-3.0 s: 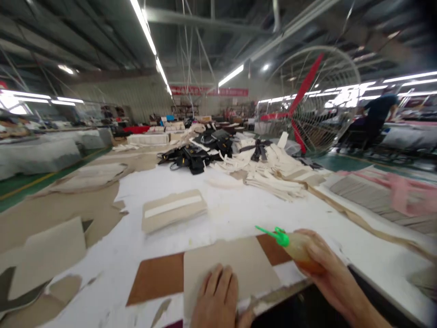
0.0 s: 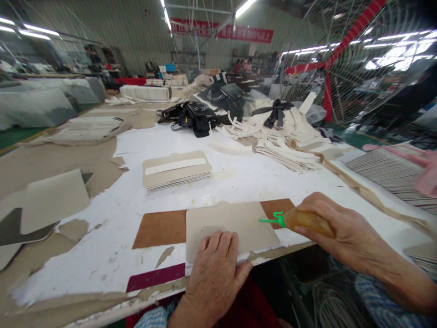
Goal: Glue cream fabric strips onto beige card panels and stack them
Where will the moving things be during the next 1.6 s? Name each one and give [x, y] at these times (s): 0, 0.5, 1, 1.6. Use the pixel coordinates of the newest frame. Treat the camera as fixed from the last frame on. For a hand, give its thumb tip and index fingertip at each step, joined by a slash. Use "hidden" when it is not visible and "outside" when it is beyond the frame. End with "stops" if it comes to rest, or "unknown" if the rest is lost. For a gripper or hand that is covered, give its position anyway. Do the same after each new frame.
glue bottle with green nozzle: [306, 222] [288, 221] [248, 227] [237, 228]
left hand: [248, 262]/[238, 237] [250, 275]/[236, 252] [195, 259]/[197, 250] [194, 260]/[196, 253]
right hand: [296, 224]/[294, 218] [276, 224]/[284, 210] [241, 229]/[243, 219] [227, 231]/[230, 221]

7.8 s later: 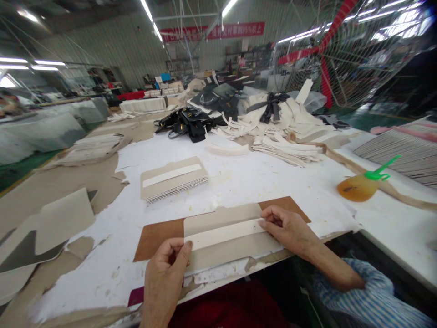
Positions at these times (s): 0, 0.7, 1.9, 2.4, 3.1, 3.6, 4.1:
left hand: [190, 240]/[187, 247] [192, 237]/[188, 240] [190, 248]/[193, 257] [185, 244]/[189, 253] [187, 242]/[189, 249] [188, 241]/[190, 248] [189, 243]/[194, 243]
right hand: [261, 221]/[262, 223] [262, 218]/[266, 221] [260, 225]/[266, 230] stops

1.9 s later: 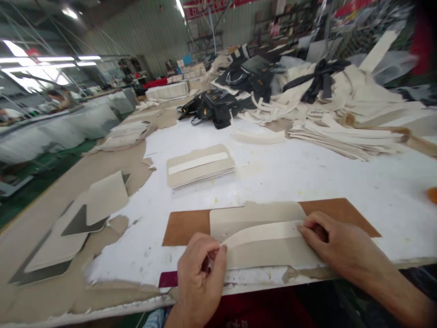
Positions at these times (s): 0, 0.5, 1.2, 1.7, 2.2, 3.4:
left hand: [220, 246]/[223, 256] [212, 238]/[216, 248] [214, 235]/[216, 243] [214, 234]/[216, 242] [215, 236]/[221, 238] [247, 267]/[226, 238]
right hand: [302, 228]/[308, 234] [304, 229]/[309, 237] [303, 232]/[308, 236] [304, 232]/[311, 237] [304, 229]/[309, 237] [330, 246]/[306, 232]

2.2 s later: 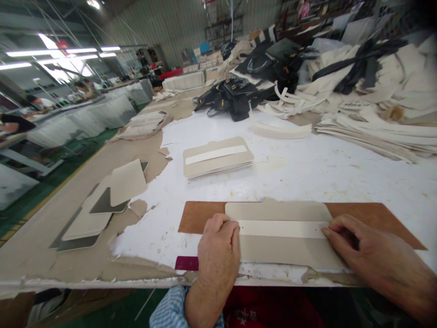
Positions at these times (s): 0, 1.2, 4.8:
cream fabric strip: [281, 230] [283, 226] [212, 154]
beige card panel: [128, 181] hidden [315, 322]
left hand: [231, 227]/[238, 230] [264, 262]/[243, 231] [193, 232]/[195, 232]
right hand: [329, 231]/[334, 239] [362, 252]/[333, 234] [368, 220]/[310, 216]

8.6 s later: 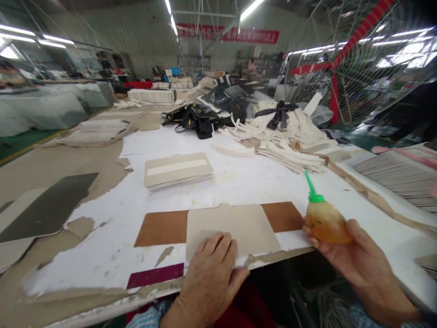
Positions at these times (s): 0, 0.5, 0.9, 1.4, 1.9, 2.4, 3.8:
glue bottle with green nozzle: [326, 221] [312, 228] [306, 227] [302, 229] [306, 235] [306, 236] [291, 228]
right hand: [342, 215]/[323, 210] [304, 230]/[307, 216] [297, 227]/[300, 216] [296, 231]/[293, 221] [298, 242]/[297, 231] [297, 247]/[290, 227] [290, 233]/[280, 228]

